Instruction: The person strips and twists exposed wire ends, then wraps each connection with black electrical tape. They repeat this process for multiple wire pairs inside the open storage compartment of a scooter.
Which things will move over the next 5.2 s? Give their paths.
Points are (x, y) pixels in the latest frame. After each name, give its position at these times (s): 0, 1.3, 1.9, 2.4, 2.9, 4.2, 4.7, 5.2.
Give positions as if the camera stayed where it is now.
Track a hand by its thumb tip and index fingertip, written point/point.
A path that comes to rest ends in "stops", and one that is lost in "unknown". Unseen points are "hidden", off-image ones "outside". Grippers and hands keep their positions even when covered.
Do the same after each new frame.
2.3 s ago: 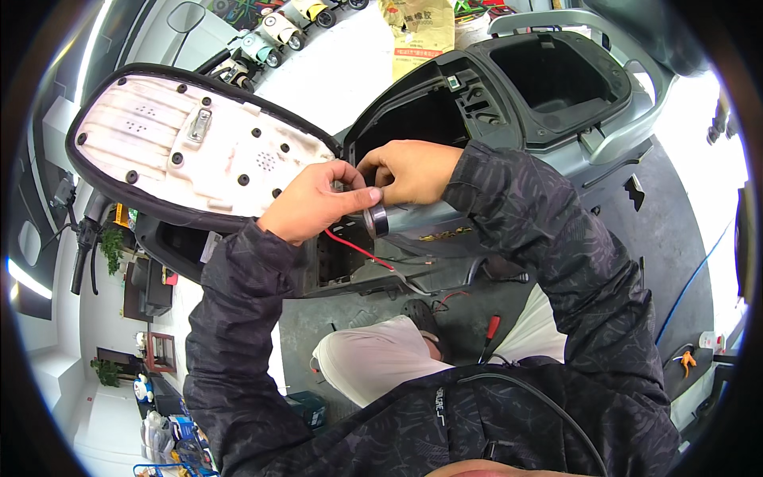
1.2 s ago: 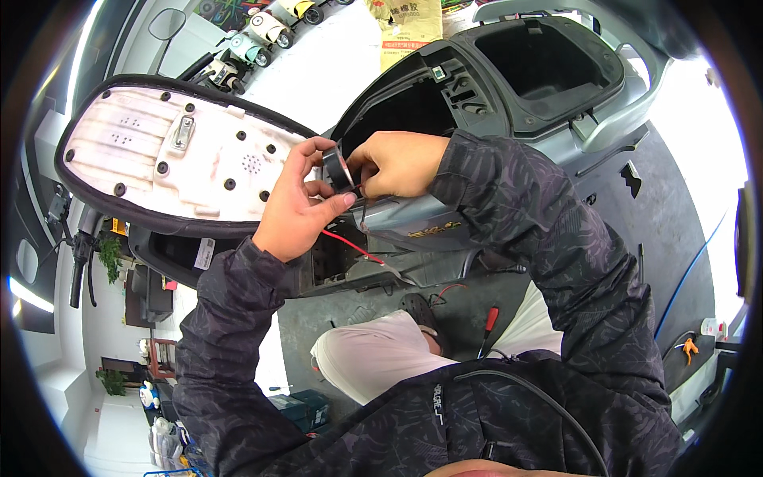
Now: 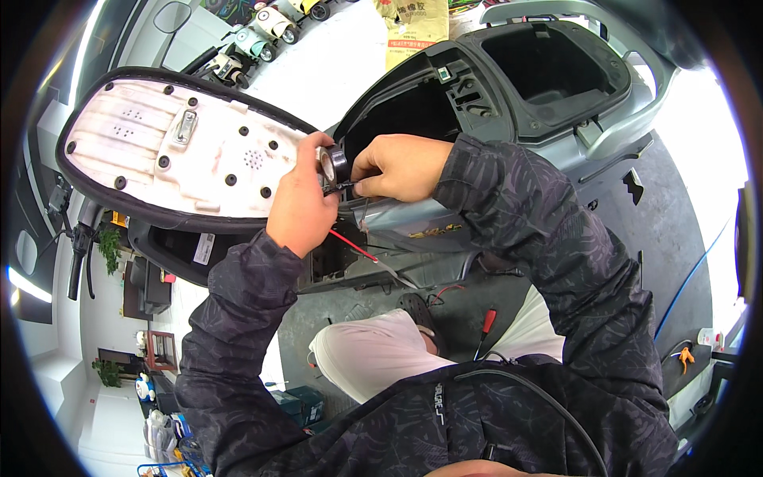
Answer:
black electrical tape roll: (333, 163) (334, 195) (312, 177) (349, 203) (339, 169) (365, 191) (388, 177) (344, 149)
thick red wire: (351, 243) (347, 248) (357, 231) (366, 240) (344, 240) (362, 248) (349, 203) (354, 181)
left hand: (330, 190)/(326, 141) (351, 222)/(344, 188) (320, 193)/(298, 151) (331, 182)/(344, 171) (345, 190)/(341, 153) (344, 199)/(342, 167) (359, 197)/(346, 165) (347, 186)/(344, 182)
right hand: (361, 194)/(362, 187) (344, 196)/(360, 201) (333, 180)/(347, 183) (347, 175)/(358, 182) (354, 173)/(375, 186) (356, 173)/(369, 190) (339, 161)/(361, 180) (348, 144)/(355, 153)

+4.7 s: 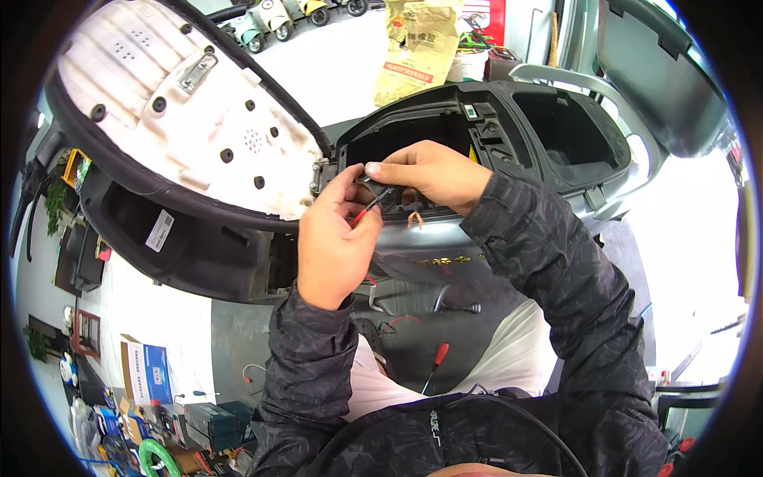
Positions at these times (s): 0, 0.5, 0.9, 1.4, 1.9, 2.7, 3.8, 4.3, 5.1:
black electrical tape roll: (409, 198) (374, 157) (369, 212) (381, 244) (392, 236) (373, 183) (384, 225) (373, 175) (390, 201)
thick red wire: (360, 216) (371, 194) (349, 261) (347, 266) (374, 216) (378, 199) (353, 259) (369, 192) (377, 227)
left hand: (374, 212)/(365, 174) (366, 197)/(359, 192) (349, 195)/(362, 203) (372, 221)/(370, 211) (390, 231)/(374, 214) (380, 204)/(368, 204) (367, 205)/(381, 195) (377, 203)/(366, 165) (408, 230)/(374, 170)
right hand: (367, 168)/(374, 195) (383, 153)/(380, 165) (393, 247)/(388, 222) (395, 229)/(389, 201) (418, 228)/(388, 196) (393, 207)/(379, 185) (399, 207)/(388, 185) (402, 204)/(384, 181) (409, 188)/(391, 171)

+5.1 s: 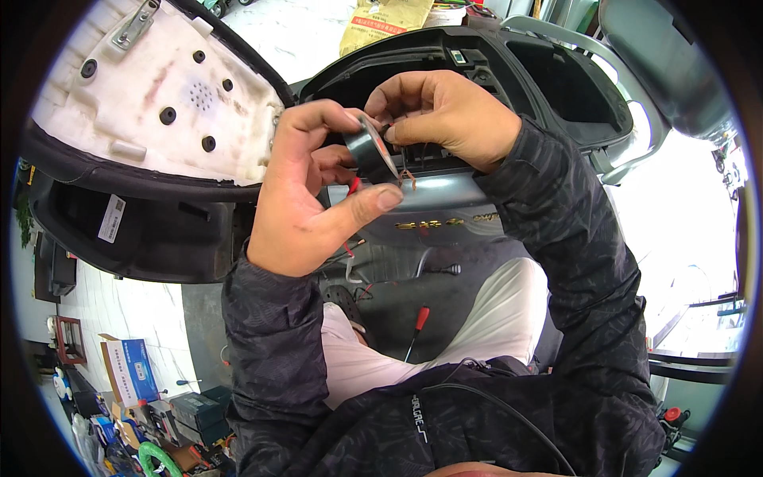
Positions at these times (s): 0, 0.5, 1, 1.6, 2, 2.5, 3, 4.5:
black electrical tape roll: (372, 151) (391, 206) (351, 116) (359, 180) (350, 165) (409, 197) (421, 204) hidden
thick red wire: (354, 186) (338, 253) (325, 158) (361, 235) (355, 223) (358, 238) (365, 241) (297, 194)
left hand: (396, 189)/(349, 113) (403, 185)/(384, 176) (352, 157)/(333, 108) (340, 112)/(356, 111) (302, 110)/(378, 117) (398, 175)/(388, 116) (396, 174)/(398, 176) (345, 120)/(325, 121)
right hand: (392, 137)/(368, 118) (390, 160)/(372, 143) (391, 155)/(375, 132) (395, 146)/(387, 123) (397, 141)/(400, 115) (413, 152)/(401, 115) (427, 233)/(433, 207) (346, 303)/(341, 290)

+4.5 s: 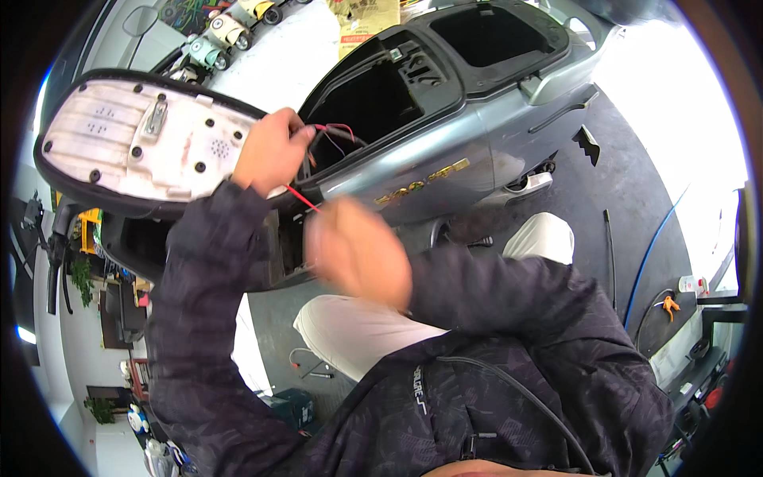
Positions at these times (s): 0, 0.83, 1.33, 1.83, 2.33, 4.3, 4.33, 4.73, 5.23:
black electrical tape roll: hidden (498, 44) (525, 93) hidden hidden (470, 274) stops
thick red wire: (302, 198) (305, 218) (325, 234) (338, 234) (354, 230) (373, 210) (373, 212) (371, 225) (393, 238)
black wire: hidden hidden hidden hidden (353, 268) (472, 216) (472, 216) (493, 215) (478, 251)
left hand: (315, 137)/(305, 142) (294, 157)/(291, 147) (303, 162)/(295, 157) (307, 180)/(303, 178) (346, 257)/(345, 252) (444, 242)/(441, 223) (445, 242)/(443, 224) (444, 263)/(446, 240) (449, 289)/(456, 283)
right hand: (305, 247)/(322, 249) (487, 48)/(500, 54) (512, 45)/(534, 72) (520, 53)/(533, 76) (491, 253)/(500, 242) (488, 147)/(458, 154) (492, 145)/(462, 153) (558, 132)/(533, 124) (526, 151)/(496, 151)

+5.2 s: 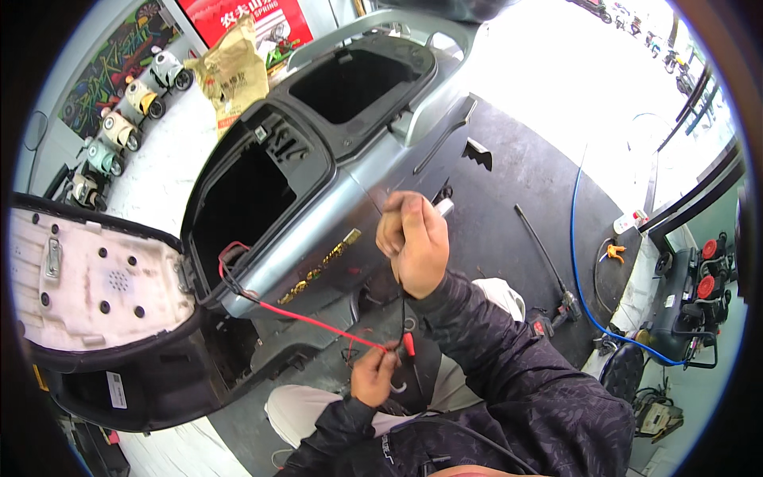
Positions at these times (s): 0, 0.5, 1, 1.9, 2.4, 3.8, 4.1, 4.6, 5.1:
thick red wire: (316, 323) (307, 326) (272, 302) stops
black wire: (403, 310) (383, 331) (354, 330) (303, 327) (309, 327) (321, 323) (327, 323) (339, 338) (332, 330)
left hand: (392, 353)/(396, 344) (379, 365)/(371, 354) (351, 313)/(352, 294) (274, 335)/(279, 317) (286, 336)/(285, 323) (315, 334)/(313, 321) (320, 337)/(315, 319) (309, 328)/(310, 314) (310, 320)/(310, 309)
right hand: (416, 195)/(385, 206) (366, 226)/(340, 238) (330, 296)/(312, 286) (322, 333)/(317, 326) (325, 332)/(319, 324) (322, 317)/(319, 312) (326, 311)/(325, 308) (326, 321)/(310, 295) (326, 315)/(322, 308)

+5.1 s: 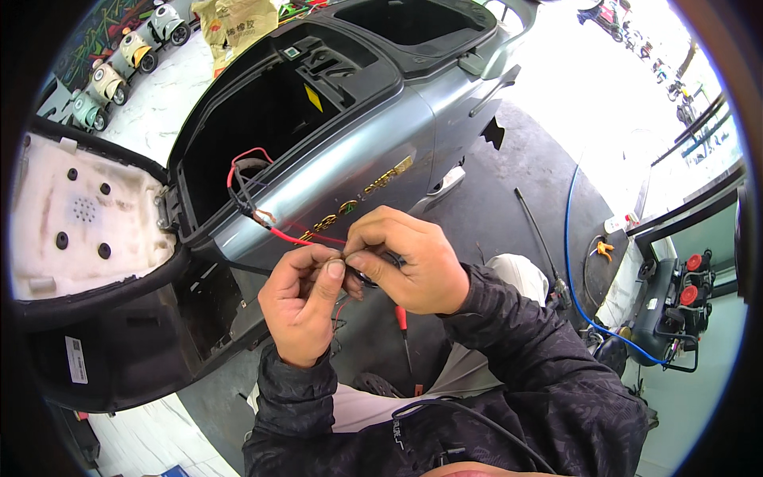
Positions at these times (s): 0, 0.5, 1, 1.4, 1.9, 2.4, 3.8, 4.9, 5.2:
thick red wire: (290, 238) (290, 238) (290, 238) (290, 238) (290, 238) (290, 238) (290, 238) (290, 238) (309, 242)
black wire: (364, 280) (362, 275) (360, 277) (367, 309) (366, 306) (360, 307) (356, 308) (338, 321) (338, 277)
left hand: (336, 266)/(335, 253) (345, 265)/(341, 252) (343, 265)/(339, 253) (346, 272)/(341, 261) (344, 268)/(344, 261) (330, 270)/(336, 261) (331, 262)/(336, 256) (309, 251)/(312, 252) (329, 267)/(325, 259)
right hand: (356, 261)/(355, 251) (359, 256)/(358, 247) (356, 259)/(356, 248) (363, 273)/(339, 249) (360, 276)/(351, 258) (358, 275)/(357, 260) (352, 277)/(351, 259) (334, 272)/(339, 264) (343, 265)/(359, 280)

